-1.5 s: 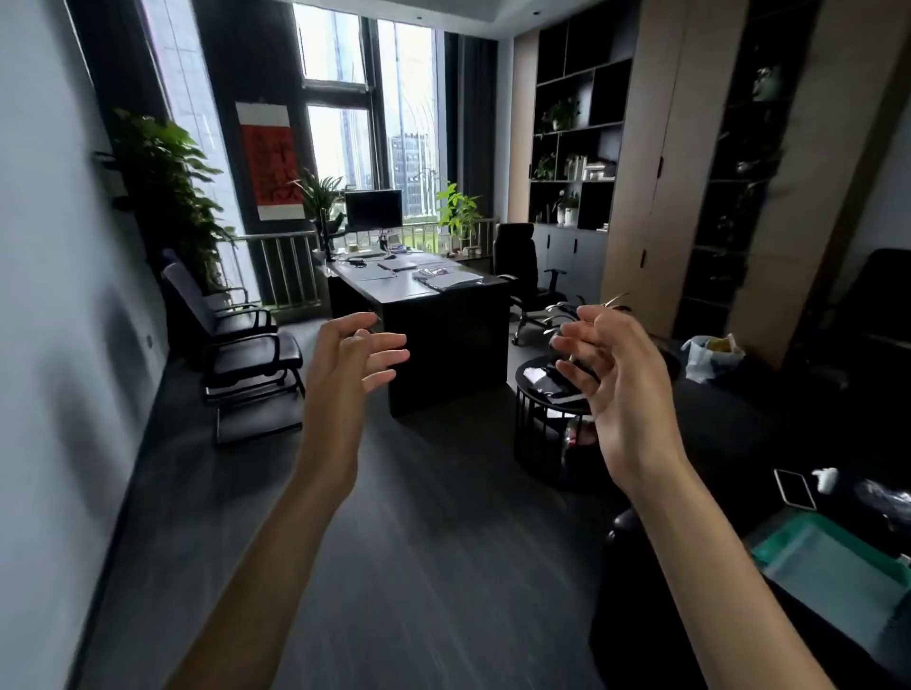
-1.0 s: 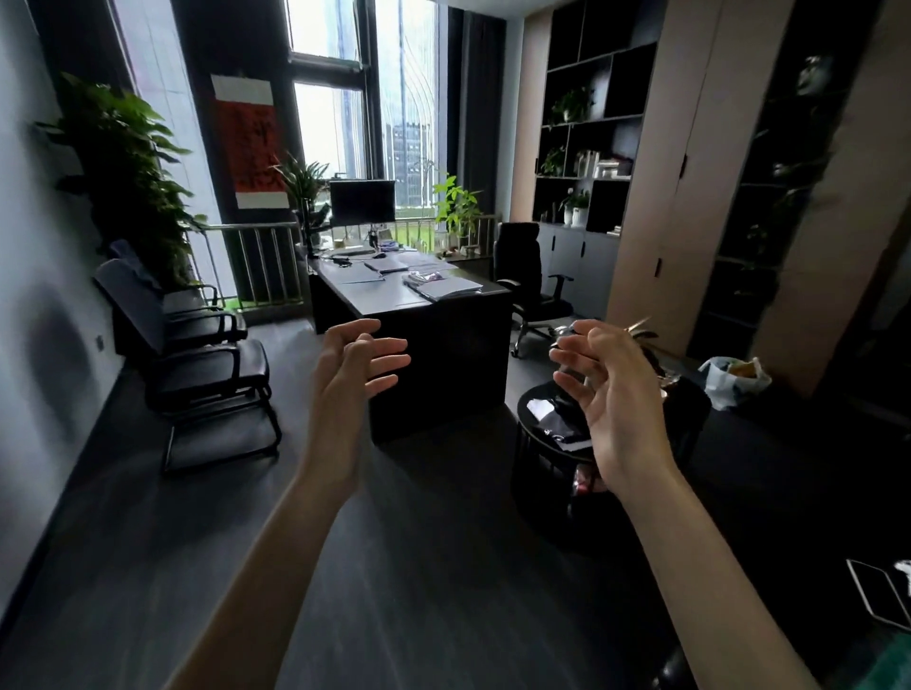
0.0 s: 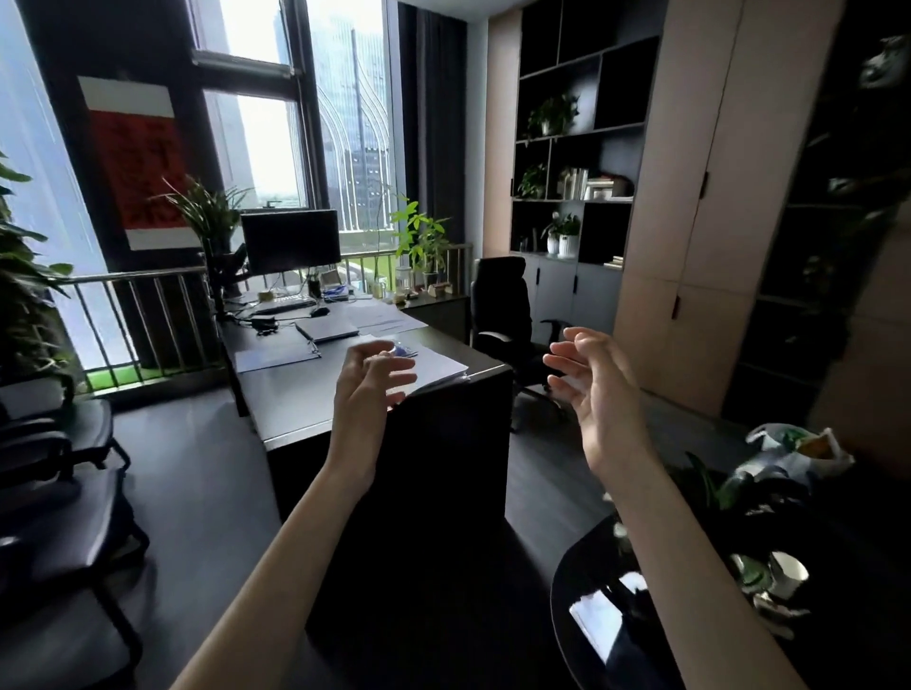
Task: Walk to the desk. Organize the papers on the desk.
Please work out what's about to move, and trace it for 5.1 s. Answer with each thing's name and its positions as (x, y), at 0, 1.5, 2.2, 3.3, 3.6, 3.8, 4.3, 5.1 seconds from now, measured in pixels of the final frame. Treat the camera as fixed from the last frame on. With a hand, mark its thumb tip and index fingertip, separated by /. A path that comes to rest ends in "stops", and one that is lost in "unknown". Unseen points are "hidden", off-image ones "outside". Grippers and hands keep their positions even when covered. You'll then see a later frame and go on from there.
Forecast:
stack of printed white papers: (363, 314) (363, 314) (363, 314) (363, 314) (363, 314) (363, 314) (383, 317) (377, 325)
left hand: (388, 353)/(401, 343) (529, 238)/(533, 237) (509, 229)/(511, 226) (421, 241)/(421, 238) (394, 245)/(393, 243) (383, 258)/(380, 259) (388, 317)/(386, 322) (379, 325)/(377, 332)
right hand: (575, 341)/(564, 331) (580, 238)/(576, 235) (544, 225)/(541, 222) (436, 232)/(435, 230) (404, 235)/(403, 233) (386, 248)/(386, 246) (367, 300)/(363, 303) (369, 317)/(358, 315)

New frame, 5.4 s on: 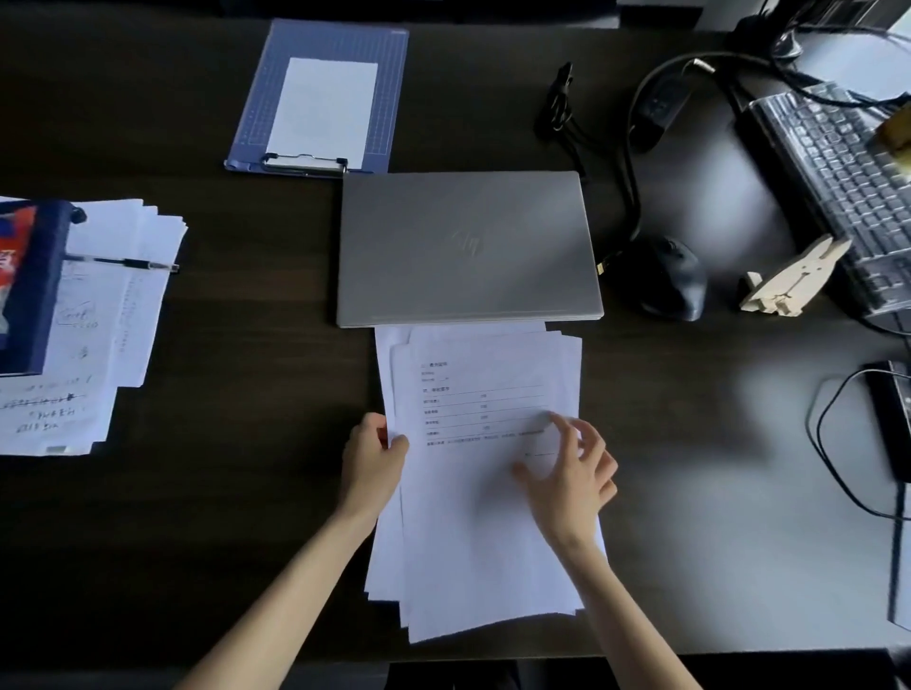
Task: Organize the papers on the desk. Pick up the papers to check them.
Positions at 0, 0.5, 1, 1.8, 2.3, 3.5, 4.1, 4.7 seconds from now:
stack of printed white papers: (481, 477) (461, 499) (454, 501) (366, 461) (471, 461) (498, 385) (510, 380) (477, 359)
left hand: (400, 439)/(403, 433) (391, 465)/(392, 462) (357, 465)/(373, 465) (291, 440)/(299, 409) (388, 438)/(398, 414) (373, 420)/(380, 393) (388, 411)/(390, 382) (354, 375)/(381, 389)
right hand: (516, 465)/(545, 415) (521, 485)/(559, 440) (537, 490)/(543, 498) (684, 481)/(681, 486) (563, 457)/(553, 460) (585, 438)/(600, 438) (579, 437)/(590, 435) (573, 401)/(584, 416)

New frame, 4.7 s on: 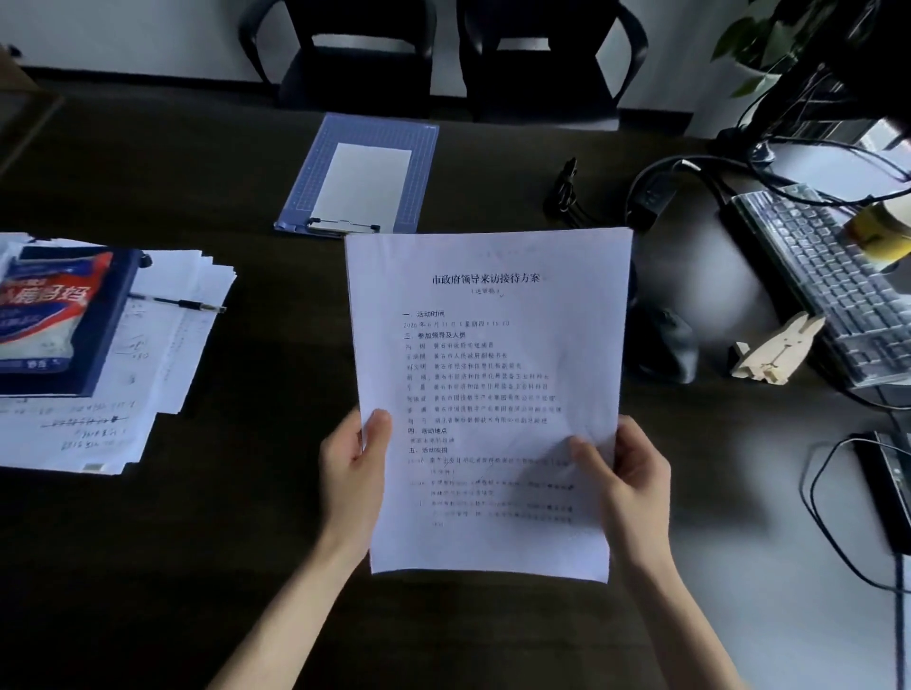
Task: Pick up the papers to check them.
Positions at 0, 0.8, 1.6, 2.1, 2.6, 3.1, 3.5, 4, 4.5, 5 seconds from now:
stack of printed white papers: (490, 405) outside hidden hidden outside outside outside outside outside outside
left hand: (383, 409)/(406, 423) outside unknown
right hand: (575, 444)/(585, 458) outside unknown

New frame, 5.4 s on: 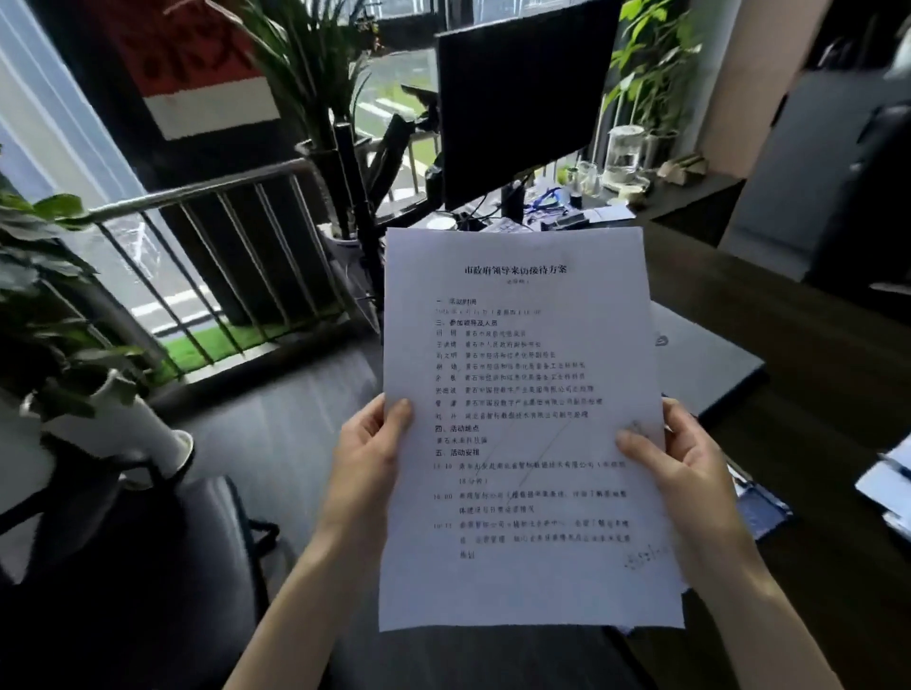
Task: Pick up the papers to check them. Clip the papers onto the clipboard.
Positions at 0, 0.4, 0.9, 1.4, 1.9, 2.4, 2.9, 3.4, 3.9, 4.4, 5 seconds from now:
stack of printed white papers: (524, 424) (617, 409) (638, 495) (628, 510) (632, 507) (634, 499) (637, 498) (639, 495) (640, 497) (644, 499) (697, 459)
blue clipboard: (752, 506) (752, 506) (752, 506) (752, 506) (642, 482) (642, 483) (639, 490) (638, 499) (639, 498) (642, 500) (695, 459)
left hand: (411, 400)/(435, 399) (551, 363)/(566, 372) (605, 423)/(595, 445) (595, 444)/(586, 459) (595, 443)/(584, 456) (605, 439)/(590, 451) (604, 439)/(597, 451) (608, 437)/(617, 439) (598, 423)/(610, 420) (601, 428)/(613, 426) (664, 390)/(687, 390)
right hand: (614, 427)/(623, 404) (681, 435)/(689, 415) (677, 531)/(688, 515) (725, 530)/(758, 529) (709, 457)/(720, 450) (715, 451)/(719, 451) (715, 454)/(719, 449) (711, 459)/(719, 449) (735, 521)/(773, 529) (725, 536)/(748, 542) (794, 513)/(834, 508)

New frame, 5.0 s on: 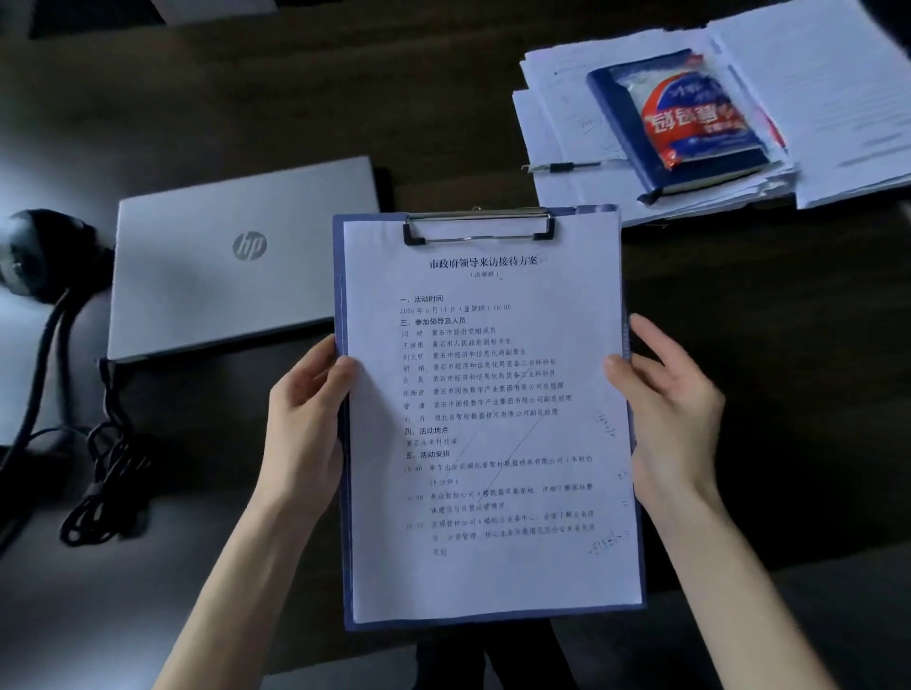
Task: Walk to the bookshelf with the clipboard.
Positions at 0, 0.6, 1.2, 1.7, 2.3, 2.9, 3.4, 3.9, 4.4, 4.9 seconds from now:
stack of printed white papers: (488, 413) outside hidden outside outside outside outside outside outside outside
blue clipboard: (488, 415) outside hidden outside outside outside outside outside outside outside
left hand: (359, 359)/(382, 334) outside unknown
right hand: (603, 358)/(622, 315) outside unknown

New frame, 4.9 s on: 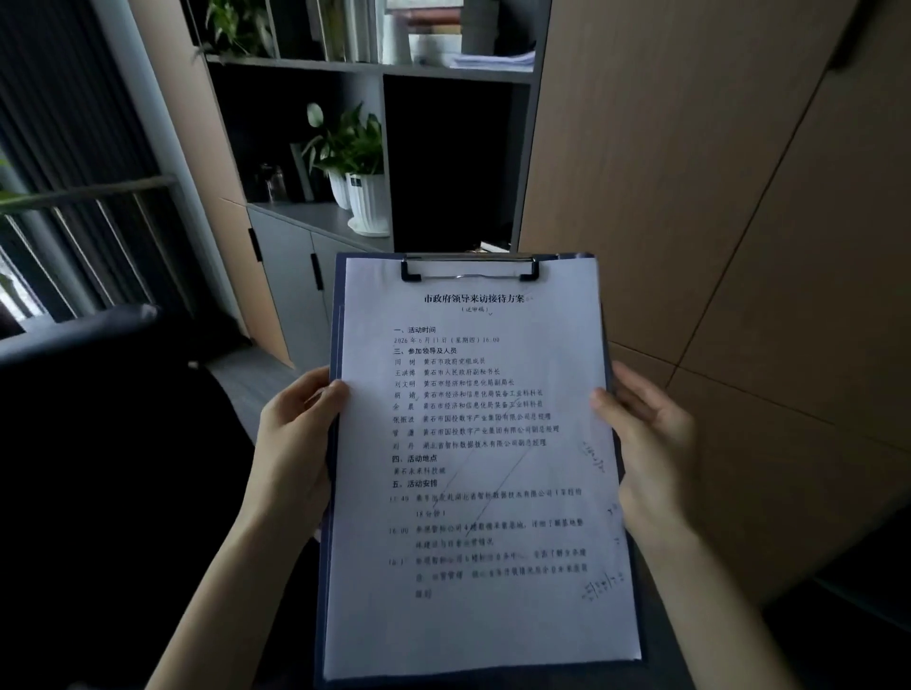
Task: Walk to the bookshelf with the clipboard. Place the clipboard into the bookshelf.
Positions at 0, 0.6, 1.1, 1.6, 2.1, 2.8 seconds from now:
stack of printed white papers: (475, 458) (436, 259) (394, 216) (408, 186) (422, 190) (440, 186)
blue clipboard: (473, 461) (436, 260) (394, 216) (405, 186) (420, 190) (438, 186)
left hand: (349, 382)/(371, 374) (365, 231)/(376, 220) (343, 196)/(353, 189) (378, 183)/(381, 174) (400, 196)/(406, 190) (421, 188)/(424, 189)
right hand: (587, 390)/(604, 358) (478, 221)/(481, 207) (429, 197)/(433, 184) (437, 177)/(442, 165) (441, 178)/(447, 171) (452, 175)/(462, 170)

